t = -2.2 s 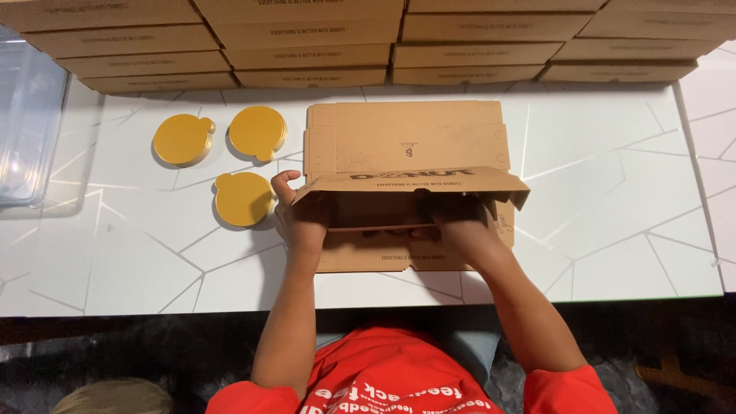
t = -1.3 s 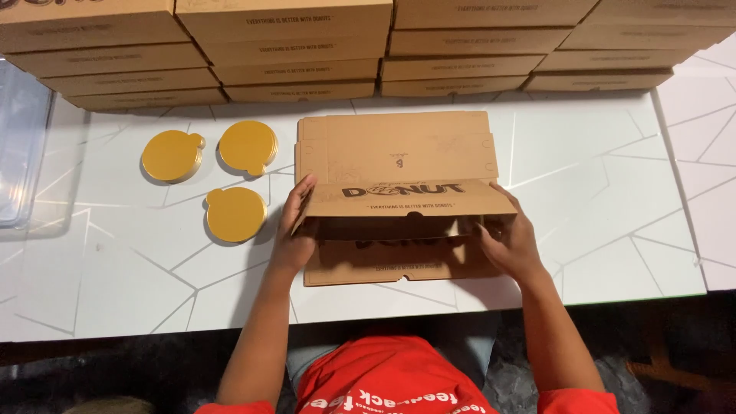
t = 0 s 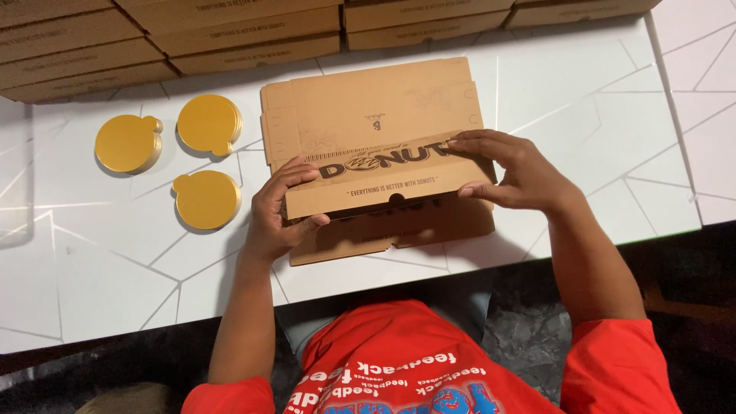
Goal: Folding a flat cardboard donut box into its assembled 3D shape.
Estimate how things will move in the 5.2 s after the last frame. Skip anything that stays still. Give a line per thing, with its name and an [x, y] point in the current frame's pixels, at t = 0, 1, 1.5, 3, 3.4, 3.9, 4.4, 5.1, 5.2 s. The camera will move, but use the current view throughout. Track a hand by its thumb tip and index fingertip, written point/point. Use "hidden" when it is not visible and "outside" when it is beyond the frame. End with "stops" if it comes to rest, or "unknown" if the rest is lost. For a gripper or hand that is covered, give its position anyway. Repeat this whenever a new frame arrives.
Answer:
brown cardboard donut box: [385, 184] [389, 181] [383, 179] [383, 178] [384, 180] [366, 165] [374, 161] [367, 166] [367, 166]
left hand: [331, 223]/[313, 177] [304, 199]/[291, 155] [288, 179]/[290, 155] [313, 179]/[292, 158] [296, 185]/[273, 163] [248, 154]/[249, 126] [312, 155]/[314, 137] [456, 130]/[482, 119] [453, 127]/[486, 114]
right hand: [457, 194]/[451, 145] [456, 173]/[481, 104] [456, 163]/[454, 125] [458, 171]/[456, 124] [470, 167]/[473, 124] [468, 127]/[458, 101] [463, 136]/[465, 106] [474, 137]/[459, 147] [475, 137]/[461, 150]

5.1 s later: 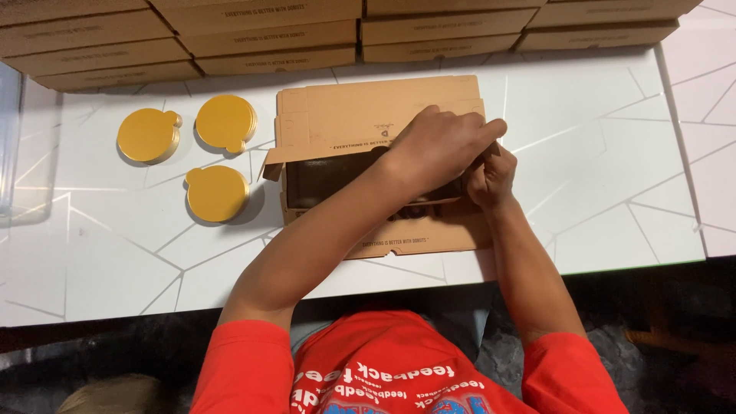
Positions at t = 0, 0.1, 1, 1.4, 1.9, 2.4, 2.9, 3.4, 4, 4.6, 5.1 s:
left hand: [462, 142]/[488, 133] [460, 140]/[492, 129] [470, 175]/[439, 186] [472, 167]/[459, 168] [466, 170]/[459, 168] [461, 174]/[461, 180] [459, 178]/[458, 187] [472, 178]/[467, 180] [439, 166]/[442, 187] [433, 165]/[435, 189] [437, 172]/[441, 192]
right hand: [480, 152]/[465, 161] [482, 152]/[467, 164] [460, 177]/[458, 129] [468, 165]/[461, 134] [476, 165]/[476, 148] [482, 160]/[480, 153] [476, 164]/[477, 160] [474, 164]/[474, 160] [469, 168]/[467, 159] stops

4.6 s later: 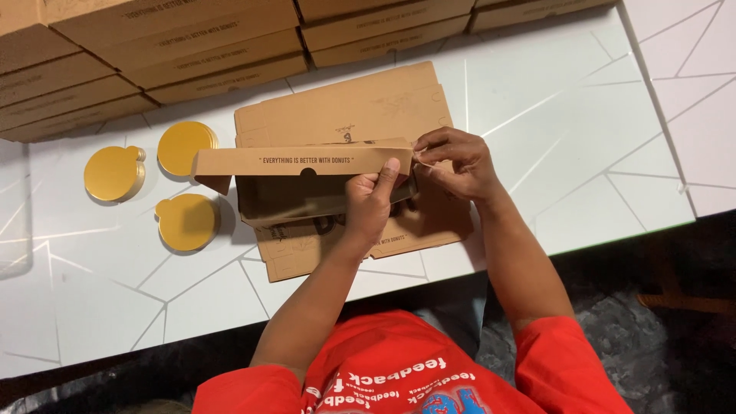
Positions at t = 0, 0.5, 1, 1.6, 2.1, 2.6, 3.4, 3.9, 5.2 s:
brown cardboard donut box: [316, 181] [317, 183] [320, 184] [321, 184] [318, 183] [319, 187] [326, 184] [320, 181] [346, 168]
left hand: [391, 164]/[396, 189] [397, 170]/[405, 189] [404, 178]/[407, 178] [405, 172]/[405, 187] [409, 169]/[414, 171] [400, 174]/[403, 196] [403, 175]/[406, 190] [341, 224]/[355, 211] [249, 178]/[226, 147]
right hand: [420, 170]/[418, 161] [424, 167]/[417, 161] [424, 163]/[420, 158] [426, 157]/[422, 157] [425, 164]/[424, 153] [422, 165]/[421, 159] [412, 169]/[421, 149] [410, 166]/[409, 129] [411, 163]/[411, 163]

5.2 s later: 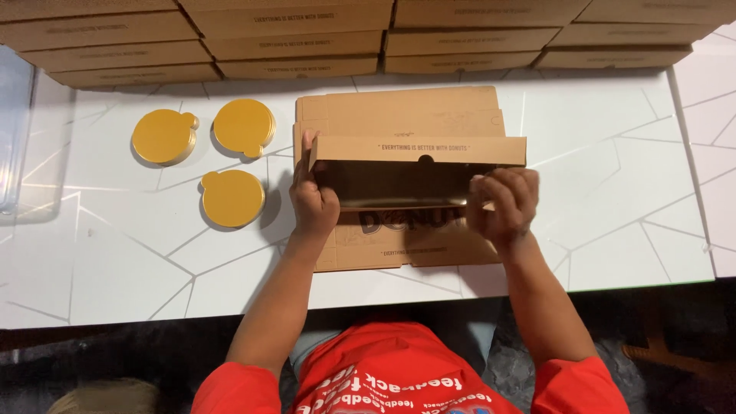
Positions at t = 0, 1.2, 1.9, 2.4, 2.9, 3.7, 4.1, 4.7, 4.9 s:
brown cardboard donut box: [414, 174] [417, 178] [422, 177] [421, 175] [424, 178] [425, 167] stops
left hand: [316, 166]/[304, 132] [312, 159]/[315, 147] [334, 156]/[312, 140] [312, 167]/[313, 146] [322, 178]/[317, 164] [319, 176]/[318, 163] [317, 170]/[314, 156] [314, 177]/[317, 161] [317, 178]/[319, 163]
right hand: [478, 180]/[479, 180] [425, 211]/[385, 181] [403, 210]/[386, 181] [414, 210]/[398, 185] [354, 202]/[361, 180] [356, 204]/[371, 186] [339, 204]/[355, 184] [338, 188]/[344, 183] [340, 189]/[345, 184]

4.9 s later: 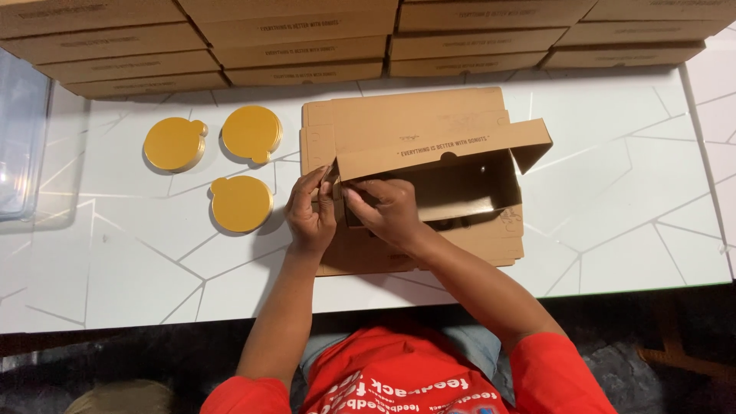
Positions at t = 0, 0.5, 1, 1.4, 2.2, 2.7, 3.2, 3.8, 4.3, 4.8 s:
brown cardboard donut box: [435, 174] [436, 177] [435, 180] [435, 180] [434, 178] [434, 180] [436, 182] [449, 176] [436, 156] [408, 172]
left hand: [323, 182]/[325, 168] [320, 185]/[327, 179] [322, 185]/[330, 182] [326, 183]/[330, 181] [328, 182]/[327, 184] [327, 184]/[330, 184] [329, 185]/[333, 186] [344, 209]/[335, 186] [344, 214]/[347, 200] [349, 197]/[338, 206]
right hand: [346, 193]/[351, 188] [350, 197]/[353, 198] [348, 201]/[354, 203] [346, 200]/[348, 200] [346, 199]/[347, 198] [347, 201]/[351, 202] [351, 204]/[353, 206] [393, 171]/[391, 190] [441, 218]/[450, 227] [464, 197]/[458, 202]

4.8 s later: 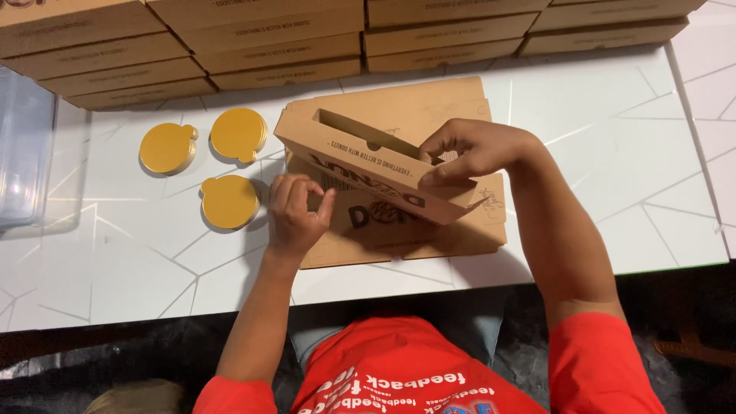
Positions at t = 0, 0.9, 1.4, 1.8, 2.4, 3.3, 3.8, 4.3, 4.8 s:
brown cardboard donut box: [377, 161] [370, 160] [376, 163] [374, 171] [374, 172] [370, 172] [370, 171] [371, 171] [363, 178]
left hand: [329, 190]/[317, 199] [423, 204]/[452, 153] [441, 218]/[463, 178] [440, 239]/[453, 198] [443, 243]/[457, 205] [433, 239]/[443, 209] [439, 234]/[455, 200] [437, 236]/[453, 203] [435, 242]/[447, 212]
right hand: [432, 183]/[427, 189] [464, 199]/[465, 188] [467, 204]/[469, 198] [464, 217]/[467, 214] [463, 217]/[465, 218] [463, 219]/[467, 222] [466, 215]/[468, 218] [465, 219]/[466, 220] [461, 218]/[462, 214]

